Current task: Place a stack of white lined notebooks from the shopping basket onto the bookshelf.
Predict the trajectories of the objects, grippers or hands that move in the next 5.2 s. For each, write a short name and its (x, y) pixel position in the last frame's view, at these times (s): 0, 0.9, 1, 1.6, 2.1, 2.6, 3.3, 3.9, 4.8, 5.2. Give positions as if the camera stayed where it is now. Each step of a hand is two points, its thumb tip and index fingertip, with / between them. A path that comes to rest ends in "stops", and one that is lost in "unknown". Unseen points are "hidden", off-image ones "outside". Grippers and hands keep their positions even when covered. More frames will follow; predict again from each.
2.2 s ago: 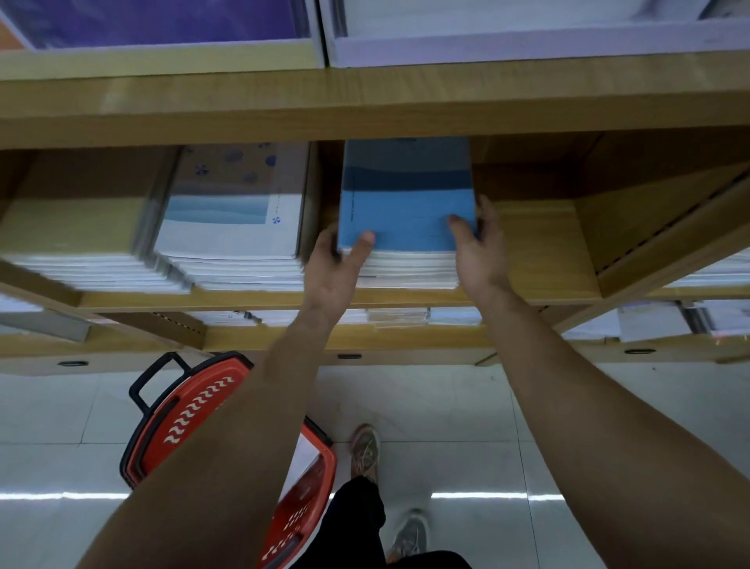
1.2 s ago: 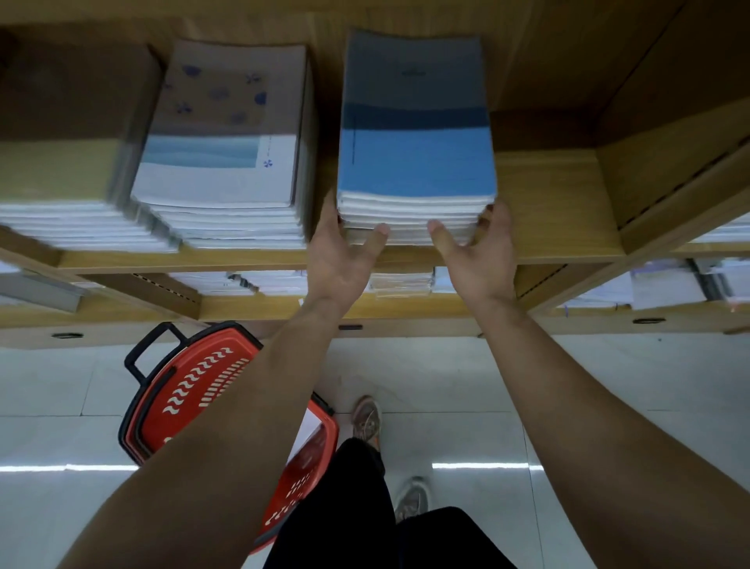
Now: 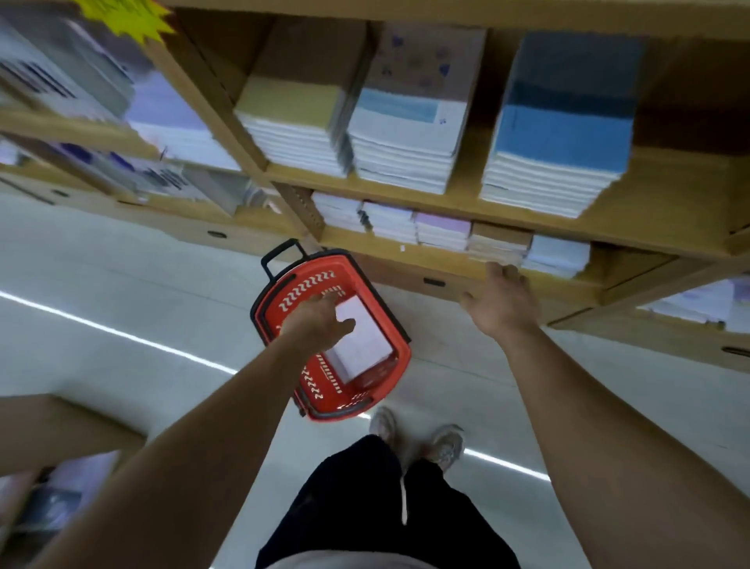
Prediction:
left hand: (359, 320)/(339, 299) (305, 352)/(296, 355) (317, 355)/(307, 355) (341, 358)/(334, 357) (336, 355)/(324, 353) (335, 351)/(319, 348) (338, 349)/(322, 349) (340, 346)/(319, 349) (333, 341)/(316, 346) (334, 336)/(312, 332)
right hand: (462, 291)/(490, 269) (336, 343)/(344, 321) (344, 346)/(351, 325) (358, 347)/(367, 320) (357, 353)/(359, 321) (351, 346)/(362, 316) (351, 339)/(361, 313) (346, 343)/(359, 314) (345, 342)/(360, 315) (344, 334)/(364, 314)

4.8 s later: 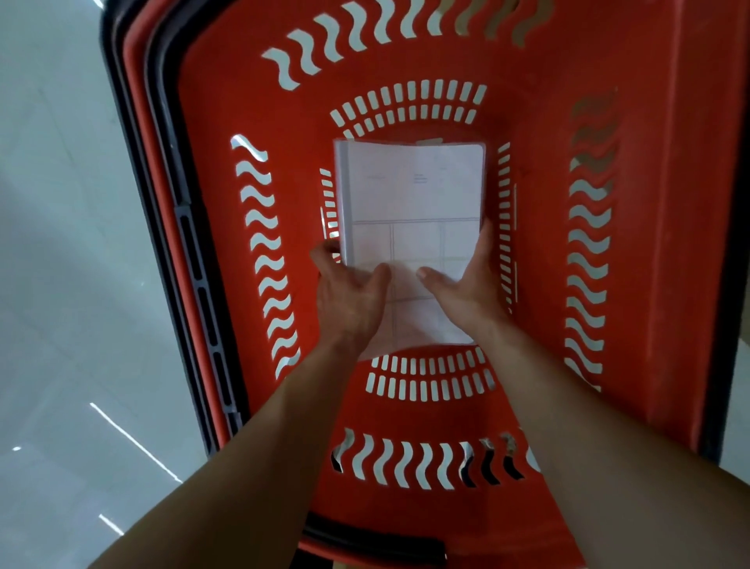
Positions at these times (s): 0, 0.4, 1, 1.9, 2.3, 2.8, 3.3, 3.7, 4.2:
stack of white lined notebooks: (412, 244) (423, 241) (421, 232) (358, 284) hidden hidden hidden hidden hidden
left hand: (394, 262)/(341, 243) (403, 251)/(347, 200) (410, 242)/(349, 157) (281, 309)/(104, 169) unknown
right hand: (417, 266)/(490, 214) (428, 249)/(501, 215) (441, 241)/(476, 232) (377, 283)/(550, 183) unknown

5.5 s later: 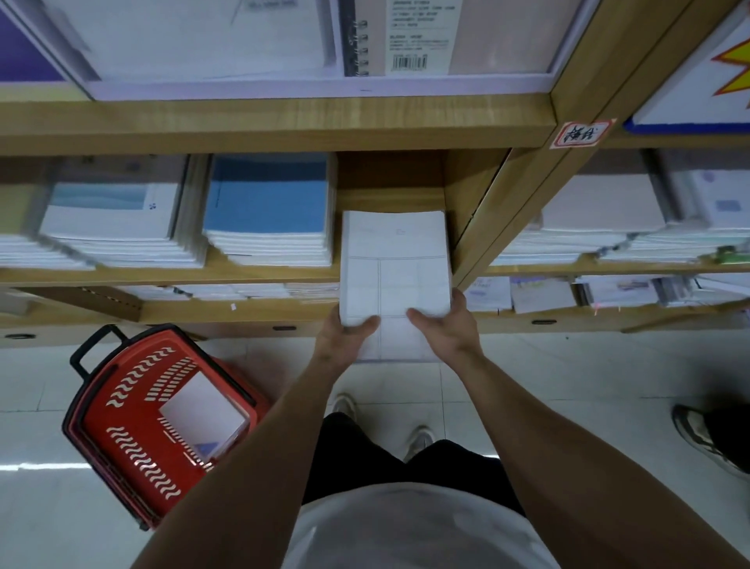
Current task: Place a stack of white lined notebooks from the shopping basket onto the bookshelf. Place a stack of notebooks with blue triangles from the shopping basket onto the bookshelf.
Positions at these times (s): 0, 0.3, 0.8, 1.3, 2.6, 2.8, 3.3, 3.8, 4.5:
stack of white lined notebooks: (396, 284) (393, 260) (393, 251) (395, 224) (401, 198) stops
left hand: (382, 317)/(365, 306) (378, 289)/(353, 280) (376, 297)/(353, 281) (376, 267)/(344, 253) (389, 252)/(361, 231) (380, 266)/(360, 239) (377, 244)/(355, 216) (349, 288)/(337, 264) (362, 279)/(355, 254)
right hand: (412, 312)/(443, 295) (404, 286)/(435, 273) (407, 288)/(435, 273) (404, 270)/(444, 248) (414, 283)/(437, 247) (415, 262)/(424, 238) (394, 251)/(405, 217) (382, 266)/(392, 220) (381, 256)/(390, 218)

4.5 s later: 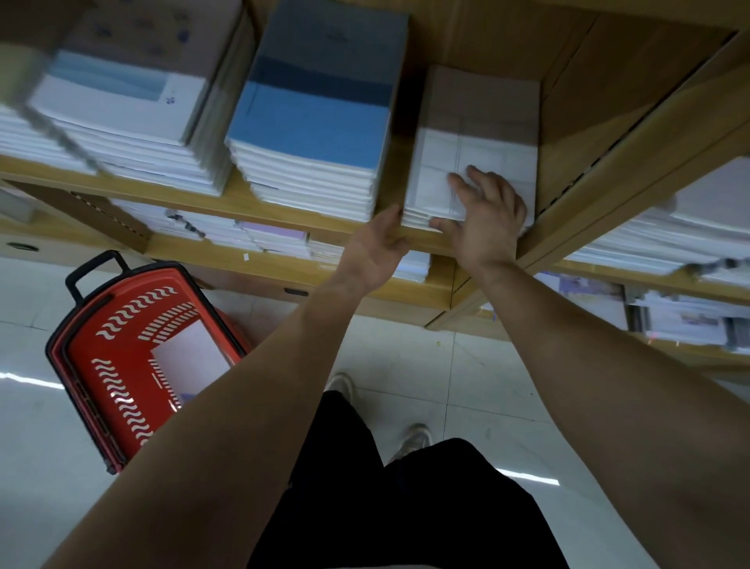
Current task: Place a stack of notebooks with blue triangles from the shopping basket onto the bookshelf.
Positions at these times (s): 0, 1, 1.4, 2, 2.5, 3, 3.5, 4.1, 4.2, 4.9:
left hand: (407, 242)/(402, 211) (30, 453)/(31, 447) (156, 395)/(140, 392) (195, 378)/(173, 386) (197, 374)/(181, 385) (196, 376)/(179, 386) (201, 376)/(182, 384) (192, 379)/(182, 384) (189, 377)/(188, 382) (183, 367)/(171, 372)
right hand: (434, 219)/(454, 174) (133, 393)/(156, 359) (176, 373)/(182, 352) (205, 368)/(225, 344) (201, 366)/(224, 340) (202, 368)/(223, 337) (200, 370)/(224, 339) (193, 368)/(222, 339) (191, 362)/(223, 338) (188, 359)/(219, 341)

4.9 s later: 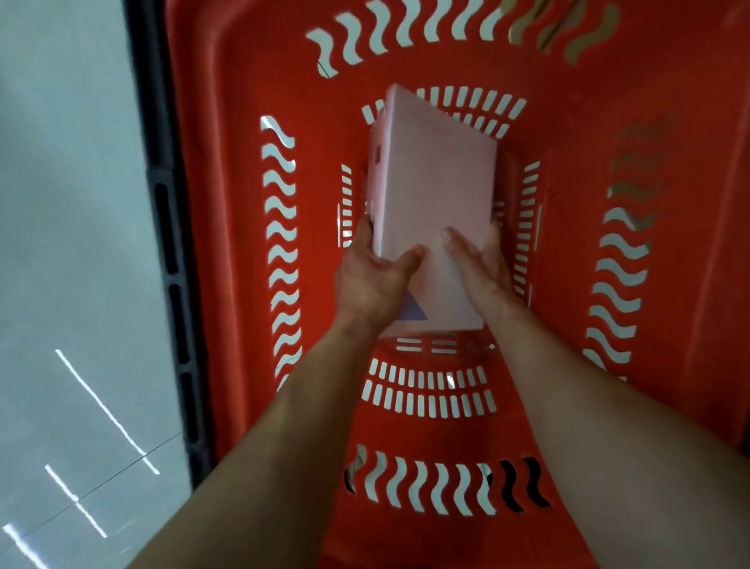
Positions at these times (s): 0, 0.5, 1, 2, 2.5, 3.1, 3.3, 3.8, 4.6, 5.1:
stack of notebooks with blue triangles: (434, 214) (403, 227) (424, 254) hidden hidden hidden hidden hidden hidden hidden
left hand: (423, 243)/(382, 217) (389, 258)/(353, 228) (365, 307)/(318, 254) unknown
right hand: (439, 227)/(486, 214) (411, 249)/(443, 227) (439, 294)/(515, 242) unknown

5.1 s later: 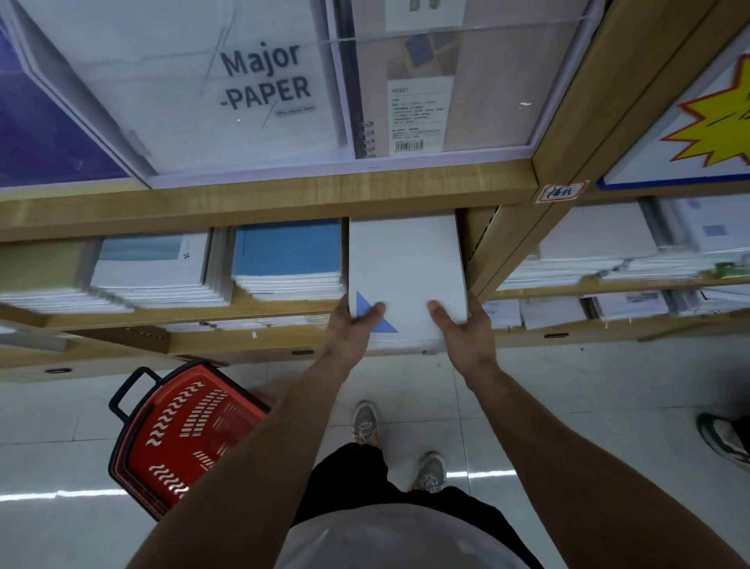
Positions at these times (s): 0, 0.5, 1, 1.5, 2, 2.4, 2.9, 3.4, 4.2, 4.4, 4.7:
stack of notebooks with blue triangles: (407, 279) (406, 254) (404, 229) (411, 228) (407, 227) (409, 219) (407, 217) (408, 215) (408, 216) (406, 221) (410, 225)
left hand: (382, 306)/(374, 301) (380, 283)/(367, 279) (378, 250)/(365, 248) (387, 247)/(372, 242) (391, 294)/(375, 269) (382, 278)/(365, 261) (382, 277)/(368, 260) (386, 282)/(366, 258) (386, 282)/(367, 260) (387, 287)/(368, 261) (382, 272)/(362, 243)
right hand: (432, 302)/(446, 292) (432, 293)/(450, 278) (426, 256)/(454, 244) (435, 290)/(456, 263) (396, 272)/(409, 231) (397, 274)/(405, 229) (394, 270)/(401, 228) (409, 277)/(405, 227) (409, 273)/(404, 226) (404, 275)/(402, 226) (403, 279)/(406, 231)

